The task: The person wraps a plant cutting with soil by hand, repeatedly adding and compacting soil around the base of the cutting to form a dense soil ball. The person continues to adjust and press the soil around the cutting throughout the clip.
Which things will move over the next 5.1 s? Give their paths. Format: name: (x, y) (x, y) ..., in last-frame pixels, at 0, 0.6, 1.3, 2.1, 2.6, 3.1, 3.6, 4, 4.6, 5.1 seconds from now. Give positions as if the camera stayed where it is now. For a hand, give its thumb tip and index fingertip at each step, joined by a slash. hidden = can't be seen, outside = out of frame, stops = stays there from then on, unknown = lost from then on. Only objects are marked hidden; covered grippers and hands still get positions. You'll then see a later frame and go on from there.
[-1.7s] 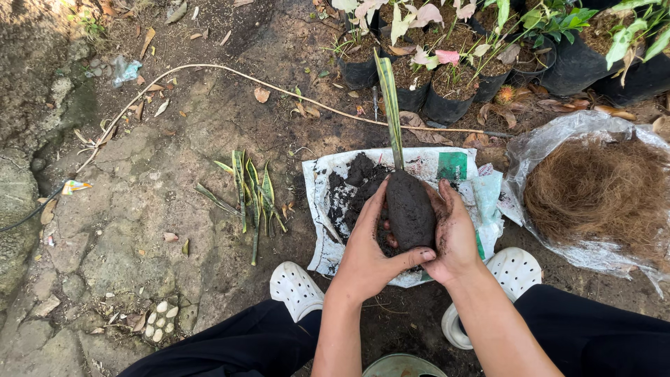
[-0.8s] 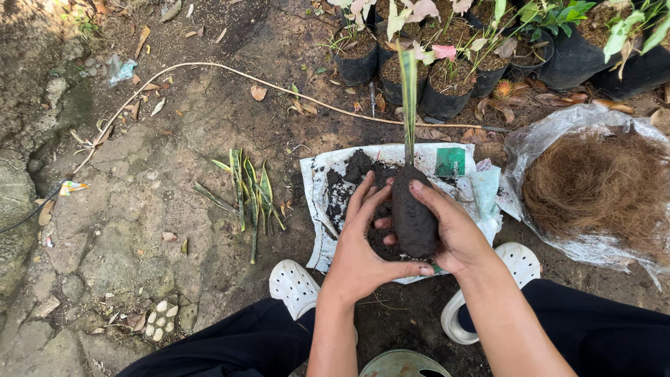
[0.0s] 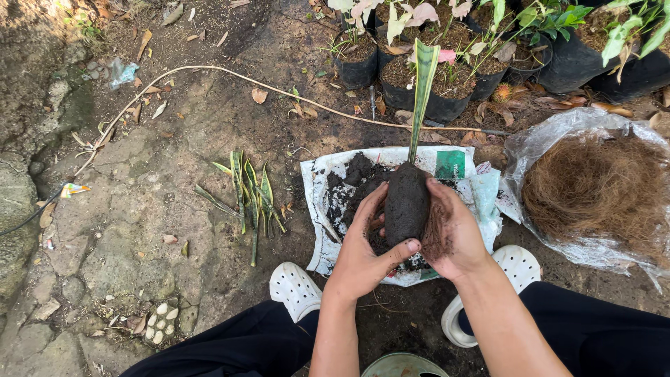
snake plant cutting with dark soil ball: (406, 204) (396, 209) (369, 228) (364, 241) (383, 232) (384, 232) (388, 232) (387, 229) (385, 214) (384, 217)
left hand: (418, 249)/(387, 187) (413, 241)/(392, 194) (332, 216)/(367, 201) (317, 205)/(372, 203) (361, 207)/(372, 196) (365, 212)/(365, 200) (363, 214)/(365, 199) (353, 206)/(380, 191) (370, 211)/(368, 196) (362, 206)/(365, 199)
right hand: (431, 183)/(402, 176) (405, 195)/(398, 176) (386, 211)/(369, 202) (379, 216)/(355, 215) (394, 205)/(374, 197) (393, 205)/(372, 199) (397, 205)/(379, 195) (396, 200)/(379, 192) (378, 233)/(381, 180) (383, 219)/(377, 180)

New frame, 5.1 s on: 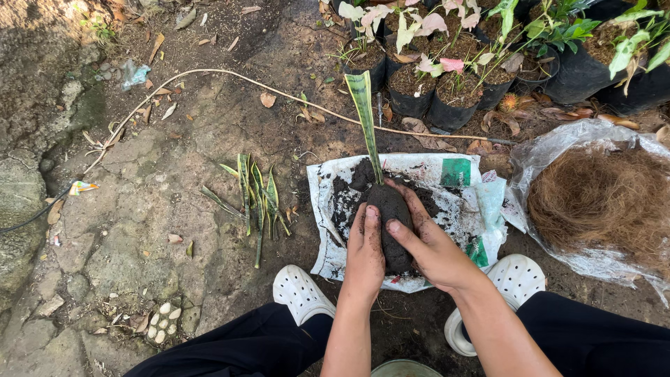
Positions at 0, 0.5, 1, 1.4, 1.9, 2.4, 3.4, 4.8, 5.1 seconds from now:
snake plant cutting with dark soil ball: (390, 222) (389, 223) (382, 224) (386, 225) (384, 228) (380, 229) (378, 239) (407, 235) (396, 236)
left hand: (369, 211)/(371, 204) (357, 210)/(378, 205) (358, 214)/(386, 207) (354, 214)/(383, 205) (364, 210)/(375, 200) (353, 212)/(379, 214) (350, 209)/(372, 206) (353, 237)/(378, 198) (317, 240)/(352, 203)
right hand: (390, 224)/(385, 185) (382, 266)/(396, 172) (394, 212)/(384, 201) (380, 218)/(378, 206) (396, 210)/(379, 209) (383, 217)/(374, 209) (398, 214)/(371, 209) (418, 200)/(400, 199) (406, 211)/(390, 196)

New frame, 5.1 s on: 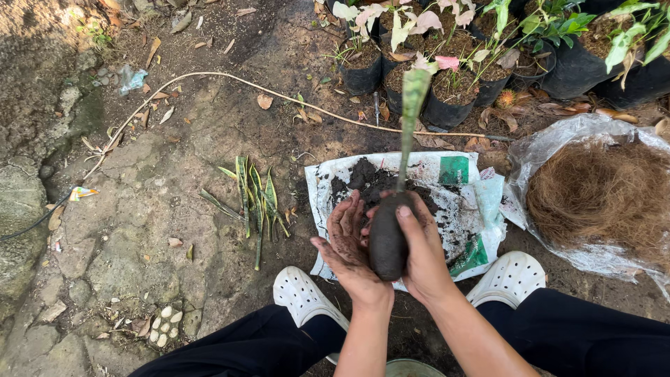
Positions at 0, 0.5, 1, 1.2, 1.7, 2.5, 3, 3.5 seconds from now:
snake plant cutting with dark soil ball: (389, 235) (391, 238) (381, 229) (379, 223) (393, 231) (389, 232) (383, 233) (389, 237)
left hand: (311, 241)/(346, 202) (301, 235)/(346, 206) (286, 236)/(328, 201) (289, 234)/(331, 199) (317, 234)/(352, 203) (321, 229)/(363, 196) (313, 235)/(347, 202) (348, 216)/(352, 193)
right hand: (399, 210)/(384, 195) (387, 229)/(392, 196) (402, 220)/(386, 187) (389, 216)/(387, 182) (404, 206)/(389, 185) (392, 208)/(389, 186) (379, 228)/(384, 194) (416, 214)/(381, 205)

